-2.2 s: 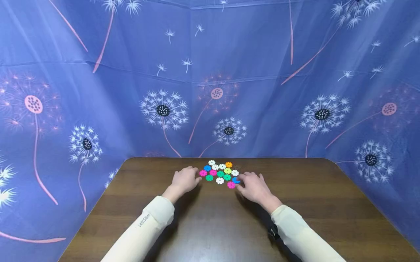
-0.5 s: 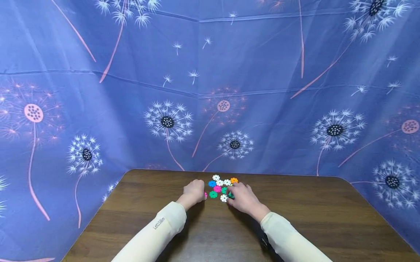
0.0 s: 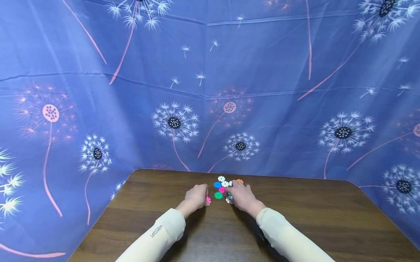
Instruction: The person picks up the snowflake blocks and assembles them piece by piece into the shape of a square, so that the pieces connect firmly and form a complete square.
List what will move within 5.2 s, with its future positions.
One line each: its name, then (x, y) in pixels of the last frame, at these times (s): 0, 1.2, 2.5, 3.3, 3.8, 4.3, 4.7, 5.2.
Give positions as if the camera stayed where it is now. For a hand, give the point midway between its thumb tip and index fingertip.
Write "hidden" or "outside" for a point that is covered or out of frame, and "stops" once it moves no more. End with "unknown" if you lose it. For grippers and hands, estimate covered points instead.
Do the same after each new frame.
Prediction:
pink snowflake block: (208, 200) (221, 196) (224, 197) (227, 200) (223, 196) (222, 198) stops
left hand: (210, 204) (225, 198) (229, 199) (233, 202) (230, 200) stops
right hand: (233, 202) (233, 197) (234, 198) (236, 201) (245, 196) (245, 206) (246, 208) (241, 205)

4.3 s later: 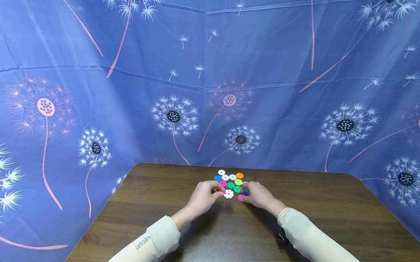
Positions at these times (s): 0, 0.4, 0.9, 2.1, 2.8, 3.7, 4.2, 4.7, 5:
pink snowflake block: (222, 192) (222, 193) (221, 193) (222, 196) (225, 199) (220, 199) (217, 198) stops
white snowflake block: (228, 194) (229, 194) (228, 195) (229, 198) (231, 201) (227, 203) (225, 202) stops
pink snowflake block: (241, 197) (242, 199) (238, 195) (237, 197) (237, 199) (233, 201) (230, 200) stops
blue snowflake block: (245, 193) hidden hidden hidden hidden hidden (246, 193) (247, 196) (244, 202)
left hand: (229, 195) (229, 195) (228, 196) (230, 198) (232, 200) (234, 203) (232, 201) stops
right hand: (245, 200) (246, 202) (241, 199) (239, 202) (240, 203) (247, 200) (253, 193) (252, 199) (250, 203)

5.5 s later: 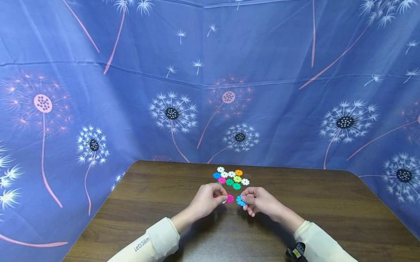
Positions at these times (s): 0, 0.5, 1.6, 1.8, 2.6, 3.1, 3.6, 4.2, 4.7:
pink snowflake block: (216, 196) (217, 197) (218, 196) (218, 196) (224, 216) (220, 226) stops
white snowflake block: (223, 201) (225, 201) (226, 199) (226, 199) (230, 209) (223, 217) stops
pink snowflake block: (230, 199) (231, 199) (232, 197) (232, 197) (235, 203) (227, 208) stops
blue snowflake block: (241, 200) (240, 200) (239, 197) (239, 197) (239, 199) (230, 202) stops
white snowflake block: (245, 182) (245, 182) (245, 182) (245, 182) (245, 182) (245, 182) (245, 181) (247, 189) (244, 207)
right hand: (244, 201) (243, 200) (244, 199) (243, 199) (240, 199) (238, 197) (250, 184) (251, 192) (250, 207)

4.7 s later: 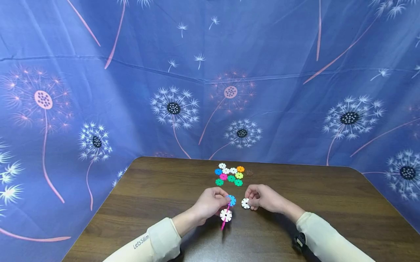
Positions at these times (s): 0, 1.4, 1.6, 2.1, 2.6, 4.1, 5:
pink snowflake block: (223, 225) (226, 226) (226, 225) (228, 225) (234, 233) (227, 232) (232, 231)
white snowflake block: (226, 215) (228, 215) (227, 215) (228, 215) (233, 223) (224, 222) (228, 221)
pink snowflake block: (228, 207) (229, 207) (229, 207) (230, 207) (231, 214) (221, 213) (226, 213)
blue snowflake block: (232, 200) (231, 202) (231, 201) (233, 202) (234, 209) (219, 211) (222, 210)
white snowflake block: (246, 203) (239, 202) (238, 202) (239, 202) (238, 206) (228, 204) (231, 204)
brown snowflake block: (249, 173) (249, 173) (249, 173) (249, 173) (249, 173) (249, 175) (243, 205)
left hand: (235, 201) (234, 200) (234, 200) (235, 200) (242, 208) (232, 209) (235, 208)
right hand: (252, 203) (242, 206) (242, 206) (242, 206) (242, 208) (254, 178) (247, 206)

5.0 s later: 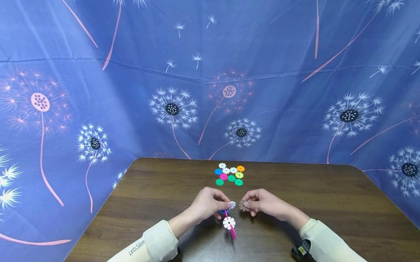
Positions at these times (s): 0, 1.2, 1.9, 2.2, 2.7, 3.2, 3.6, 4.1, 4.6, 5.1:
pink snowflake block: (233, 232) (232, 233) (233, 232) (228, 232) (220, 232) (215, 233) (215, 233) (216, 233) (217, 229) (217, 228)
white snowflake block: (229, 223) (228, 222) (229, 223) (226, 221) (219, 222) (215, 222) (215, 223) (216, 222) (216, 218) (216, 217)
pink snowflake block: (226, 214) (226, 212) (227, 213) (225, 213) (218, 214) (214, 214) (214, 215) (215, 215) (215, 211) (215, 210)
blue snowflake block: (223, 211) (224, 209) (225, 210) (224, 202) (219, 202) (215, 202) (215, 202) (216, 201) (216, 199) (217, 197)
white snowflake block: (232, 205) (233, 204) (234, 204) (233, 203) (227, 203) (223, 203) (223, 204) (223, 203) (223, 200) hidden
brown snowflake block: (244, 206) (241, 202) (241, 203) (240, 204) (236, 205) (230, 204) (230, 205) (231, 204) (231, 201) (230, 199)
green snowflake block: (239, 182) (239, 182) (239, 182) (239, 182) (239, 182) (239, 182) (239, 184) (243, 194) (242, 199) (240, 200)
right hand: (247, 206) (243, 205) (243, 205) (244, 206) (242, 199) (245, 183) (242, 185) (247, 197) (246, 201) (244, 203)

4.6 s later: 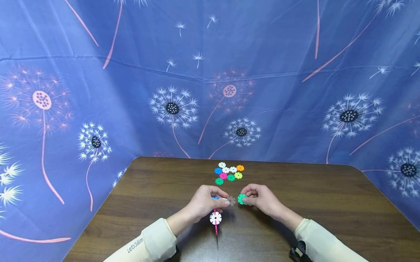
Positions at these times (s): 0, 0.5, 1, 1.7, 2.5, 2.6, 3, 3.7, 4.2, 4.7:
pink snowflake block: (217, 229) (217, 227) (217, 228) (219, 228) (213, 231) (212, 231) (209, 232) (207, 231) (209, 232) (211, 232)
white snowflake block: (216, 218) (216, 216) (216, 217) (218, 218) (212, 221) stops
green snowflake block: (242, 199) (240, 200) (238, 200) (238, 202) (236, 204) (235, 205) (233, 205) (230, 205) (231, 206) (233, 206)
yellow snowflake block: (238, 175) (238, 175) (238, 175) (238, 175) (238, 175) (238, 175) (238, 175) (244, 189) (245, 209) (242, 207)
right hand: (245, 200) (244, 202) (243, 203) (242, 205) (238, 207) (238, 207) (245, 184) (248, 191) (248, 207) (244, 207)

